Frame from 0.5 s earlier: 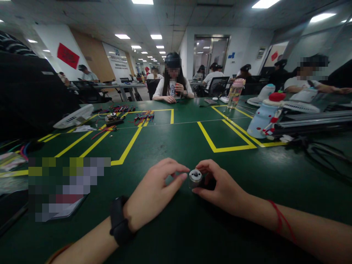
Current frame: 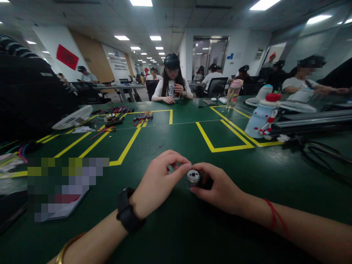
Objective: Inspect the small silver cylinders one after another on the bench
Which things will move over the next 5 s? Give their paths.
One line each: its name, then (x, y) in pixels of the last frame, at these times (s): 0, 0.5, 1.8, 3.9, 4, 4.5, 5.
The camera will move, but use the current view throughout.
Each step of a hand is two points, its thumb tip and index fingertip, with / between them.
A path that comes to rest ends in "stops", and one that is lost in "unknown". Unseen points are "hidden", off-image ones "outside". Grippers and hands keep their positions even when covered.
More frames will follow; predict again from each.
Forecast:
small silver cylinder: (193, 179) (201, 174) (285, 159) (288, 157) (289, 157) (242, 156) (189, 180)
tiny metal ring: (191, 180) (188, 187) hidden hidden hidden hidden (189, 175)
left hand: (189, 166)/(191, 168) (179, 182)/(180, 179) (135, 173)/(135, 174) (134, 175)/(134, 176) (134, 175)/(134, 176) (135, 176)/(136, 175) (155, 174)/(157, 170)
right hand: (194, 191)/(190, 172) (203, 181)/(201, 164) (292, 146)/(295, 146) (291, 160)/(297, 152) (290, 162)/(295, 152) (246, 162)/(249, 150) (192, 195)/(190, 170)

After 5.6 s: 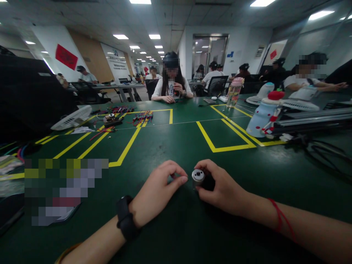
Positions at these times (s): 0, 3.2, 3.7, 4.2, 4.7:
small silver cylinder: (198, 179) (297, 156) (196, 179) (193, 180) (200, 178)
left hand: (186, 177)/(188, 181) (128, 182)/(130, 179) (128, 182)/(131, 179) (196, 178)/(201, 176) (193, 188)/(194, 186)
right hand: (198, 190)/(195, 173) (292, 157)/(305, 151) (200, 193)/(195, 175) (193, 196)/(192, 171) (200, 189)/(196, 173)

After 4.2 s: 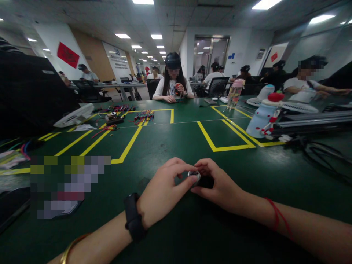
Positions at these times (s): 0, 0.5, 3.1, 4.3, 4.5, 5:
small silver cylinder: (194, 177) (200, 175) (296, 157) (196, 180) (194, 180) (197, 179)
left hand: (198, 175)/(202, 174) (194, 186)/(195, 183) (132, 180)/(134, 178) (131, 179)/(132, 178) (143, 178)/(146, 174) (190, 168)/(193, 168)
right hand: (194, 192)/(193, 169) (201, 186)/(196, 171) (303, 149)/(312, 153) (202, 190)/(197, 174) (197, 191)/(193, 172) (199, 190)/(196, 169)

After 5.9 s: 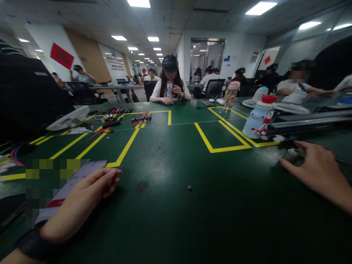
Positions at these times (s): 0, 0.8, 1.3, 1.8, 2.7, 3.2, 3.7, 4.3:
small silver cylinder: (290, 157) (288, 157) (288, 157) (288, 157) (274, 147) (191, 180) (193, 180) (251, 158)
left hand: (119, 172)/(122, 173) (125, 176)/(126, 177) (126, 177)/(127, 179) (124, 178)/(126, 179) (124, 178)/(126, 178) (134, 176)/(134, 176) (187, 165)/(188, 166) (146, 173)/(147, 174)
right hand: (281, 158)/(292, 143) (292, 141)/(292, 138) (298, 151)/(298, 151) (298, 150)/(300, 151) (272, 152)/(277, 142) (195, 189)/(188, 174) (195, 190)/(192, 172) (249, 162)/(252, 150)

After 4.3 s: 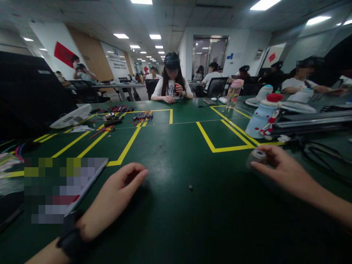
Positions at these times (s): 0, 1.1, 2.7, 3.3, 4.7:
small silver cylinder: (256, 158) (302, 158) (302, 158) (283, 149) (198, 178)
left hand: (148, 172)/(148, 173) (128, 177)/(127, 181) (127, 178)/(125, 181) (129, 178)/(126, 180) (191, 188)/(191, 186)
right hand: (253, 163)/(256, 150) (255, 152)/(254, 150) unknown

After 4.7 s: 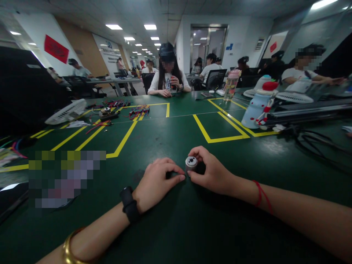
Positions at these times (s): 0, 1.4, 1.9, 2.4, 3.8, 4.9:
small silver cylinder: (191, 165) hidden (293, 146) (293, 146) (186, 166) (198, 159)
left hand: (185, 175)/(185, 174) (125, 169)/(126, 168) (125, 169)/(125, 168) (124, 169)/(125, 168) (127, 169)/(129, 168) (174, 173)/(177, 163)
right hand: (190, 172)/(189, 158) (267, 136)/(268, 134) (299, 140)/(305, 140) (304, 142)/(309, 140) (187, 174)/(185, 159) (199, 166)/(196, 148)

